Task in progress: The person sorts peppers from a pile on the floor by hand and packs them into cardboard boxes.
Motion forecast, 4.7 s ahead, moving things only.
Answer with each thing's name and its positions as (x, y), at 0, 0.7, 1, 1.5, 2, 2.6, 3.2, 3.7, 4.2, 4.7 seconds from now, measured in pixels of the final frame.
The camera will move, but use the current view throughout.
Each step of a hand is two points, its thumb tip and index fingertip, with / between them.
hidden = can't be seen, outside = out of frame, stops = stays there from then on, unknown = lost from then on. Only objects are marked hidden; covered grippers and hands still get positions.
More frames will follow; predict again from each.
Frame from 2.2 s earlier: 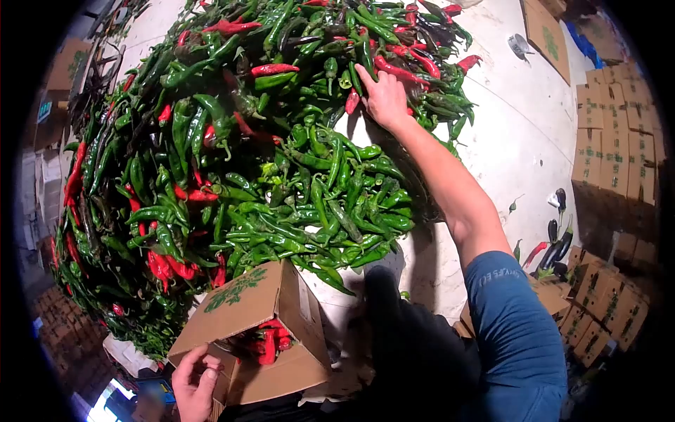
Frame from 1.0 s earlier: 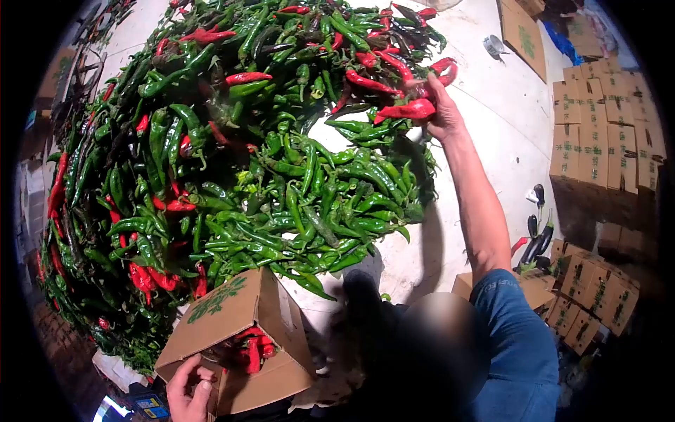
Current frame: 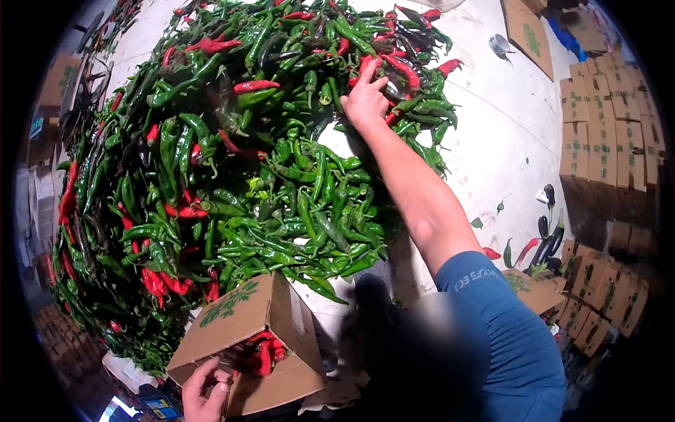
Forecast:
open cardboard box with green print: (249, 343) (251, 346) (249, 362) (249, 367) (253, 355) (257, 348) (264, 340) stops
bunch of red and dark peppers: (374, 90) (441, 105) (364, 139) (190, 396) hidden hidden hidden hidden hidden hidden
bunch of red and dark peppers: hidden hidden hidden hidden hidden hidden (429, 118) (419, 122) (411, 127) (381, 124)
left hand: (224, 383)/(218, 360) (223, 386)/(218, 364) (216, 391)/(207, 368) (136, 401)/(125, 382) (185, 388)/(175, 367) (202, 385)/(195, 363) (202, 377)/(196, 357) (205, 374)/(199, 354) (207, 374)/(202, 354) (210, 377)/(205, 359)
right hand: (345, 100)/(378, 62) (453, 88)/(417, 67) (387, 84)/(318, 97) (225, 398)/(196, 380) (372, 127)/(369, 125) (358, 126)/(358, 116) (422, 95)/(428, 98) (398, 115)/(419, 112) (394, 125)/(403, 123) (358, 119)/(373, 120)

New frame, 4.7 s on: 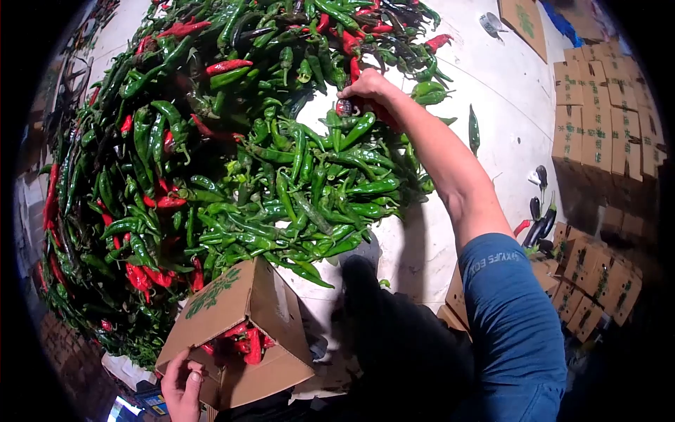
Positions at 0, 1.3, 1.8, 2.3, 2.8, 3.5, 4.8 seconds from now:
open cardboard box with green print: (237, 331) (262, 382) (273, 393) (263, 398) (238, 356) (198, 306) (214, 325)
bunch of red and dark peppers: (364, 100) (261, 174) (250, 305) (252, 348) (252, 348) hidden hidden
handful of red peppers: hidden hidden hidden (359, 39) (359, 39) (364, 29) (203, 402)
left hand: (194, 373)/(189, 353) (138, 382)/(126, 363) (193, 384)/(181, 360) (203, 374)/(181, 353) (180, 353)/(176, 333) (187, 348)/(170, 319) (179, 339)/(173, 320)
right hand: (338, 95)/(355, 96) (202, 240)/(184, 203) (249, 375)/(232, 366) (262, 300)/(259, 264) (345, 134)/(369, 90) (358, 42)/(366, 21) (232, 399)/(202, 387)

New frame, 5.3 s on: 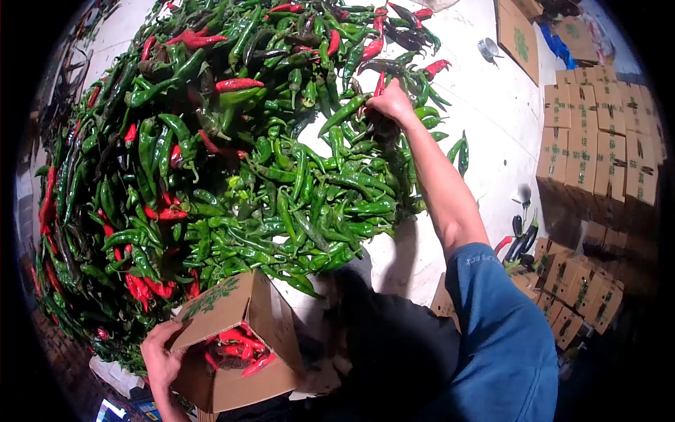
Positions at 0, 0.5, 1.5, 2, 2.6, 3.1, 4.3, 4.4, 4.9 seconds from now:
handful of dark and red peppers: (380, 95) (356, 86) (359, 90) (361, 111) (408, 118) hidden hidden hidden hidden
small dark green pepper: hidden hidden hidden hidden hidden hidden hidden (419, 68) (425, 106)
left hand: (186, 347)/(177, 327) (181, 342)/(171, 320) (180, 340)/(166, 313) (178, 342)/(165, 313) (180, 344)/(167, 316) (181, 342)/(174, 332) (178, 334)/(174, 317) stops
right hand: (365, 102)/(393, 85) (339, 91)/(372, 75) (354, 89)/(365, 84) (349, 97)/(353, 90) (419, 124)/(410, 103) outside (387, 84)/(392, 81) (412, 75)/(419, 75) (421, 105)/(421, 111)

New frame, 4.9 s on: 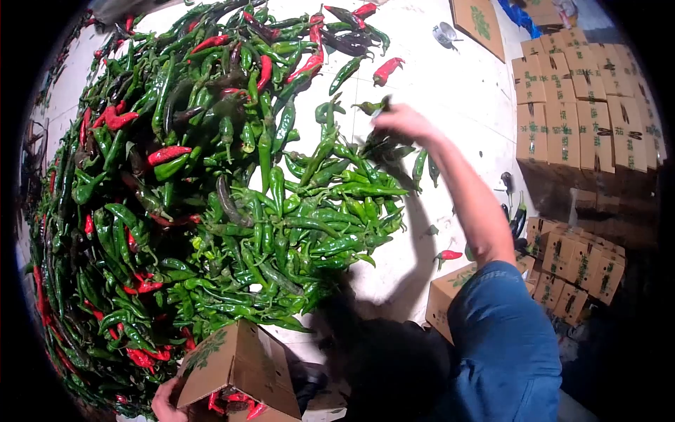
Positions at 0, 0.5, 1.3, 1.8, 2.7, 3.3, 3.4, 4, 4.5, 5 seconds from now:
open cardboard box with green print: (238, 382) (237, 379) (235, 390) (235, 387) (243, 388) (239, 398) (233, 398) (217, 405) (217, 413) (216, 415)
broad red pepper: (387, 71) (392, 69) (340, 122) (359, 100) (514, 224) (490, 260) hidden hidden hidden hidden
small dark green pepper: (378, 121) (373, 131) (363, 153) (440, 180) (507, 210) (468, 213) (396, 213) hidden hidden hidden
curved dark pepper: (228, 203) (228, 203) (228, 203) (228, 203) (228, 203) (228, 203) (228, 203) (240, 210) (214, 329) outside
right hand: (372, 123)/(375, 126) (375, 68)/(391, 66) (348, 118)/(336, 111) (366, 110)/(350, 81) (517, 215)/(516, 211) (467, 206)/(471, 202) (393, 215)/(401, 206) (230, 212)/(228, 205) outside (168, 234)/(156, 221)

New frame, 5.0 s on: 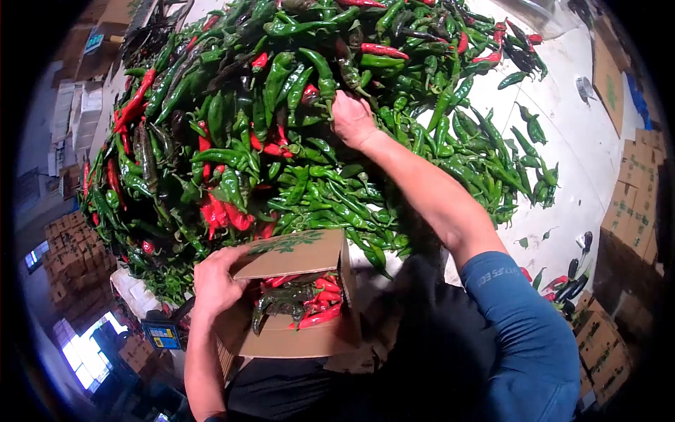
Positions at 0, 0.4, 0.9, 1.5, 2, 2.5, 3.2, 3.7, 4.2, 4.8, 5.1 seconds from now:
long dark pepper: (350, 79) (347, 116) (311, 69) (358, 63) (427, 46) hidden hidden hidden hidden hidden hidden
red and brown pepper pair: hidden hidden (291, 101) (279, 131) (264, 313) (284, 304) (284, 304) (284, 304) (284, 304) hidden hidden
dark green-brown peppers: hidden hidden hidden hidden hidden hidden (314, 118) (313, 138) (375, 145) (345, 251) (326, 313)
left hand: (241, 280)/(244, 249) (261, 292)/(259, 243) (324, 101)/(265, 91) (281, 147)/(256, 106) (243, 338)/(248, 300) (209, 304)/(210, 299) (248, 284)/(246, 263) (256, 283)/(255, 261) (249, 280)/(248, 259) (237, 291)/(234, 270) (245, 285)/(242, 265)
right hand: (334, 114)/(328, 98) (379, 132)/(376, 129) (343, 76)/(349, 68) (369, 92)/(361, 86) (354, 96)/(327, 75) (294, 245)/(297, 239) (310, 123)/(311, 109) (299, 121)/(298, 122) (381, 180)/(377, 169) (289, 316)/(283, 303) (352, 155)/(356, 152)

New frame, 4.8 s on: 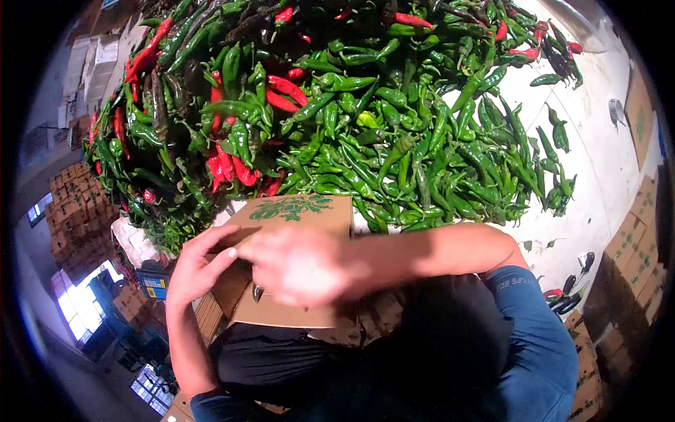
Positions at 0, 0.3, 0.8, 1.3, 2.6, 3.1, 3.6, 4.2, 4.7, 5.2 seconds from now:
dark green-brown peppers: (348, 219) (320, 280) (320, 280) (320, 280) (320, 280) (320, 280) (320, 280) hidden hidden hidden
bunch of large red peppers: (285, 94) (285, 94) (285, 94) (285, 94) (314, 129) (323, 129) (288, 115) (192, 264) (287, 276) (291, 272)
red and green pepper pair: hidden hidden hidden hidden hidden (436, 114) (451, 106) (237, 275) (306, 287) (306, 287)
tapered red pepper: (412, 20) (412, 20) (412, 20) (412, 20) (412, 20) (412, 20) (412, 20) (412, 20) (412, 20) (401, 58)
left hand: (231, 249)/(231, 227) (240, 243)/(240, 222) (245, 239)/(246, 218) (281, 138)/(286, 123) (325, 127)/(315, 126) (332, 127)/(326, 120) (272, 101)/(300, 91) (169, 266)/(174, 240) (271, 295)/(266, 263) (268, 285)/(268, 266)
right hand: (280, 282)/(276, 267) (371, 122)/(375, 119) (345, 119)/(348, 109) (429, 135)/(431, 125) (364, 89)/(371, 67) (428, 135)/(429, 128) (438, 114)/(431, 105) (265, 317)/(241, 234) (354, 53)/(365, 50) (420, 47)/(416, 50)

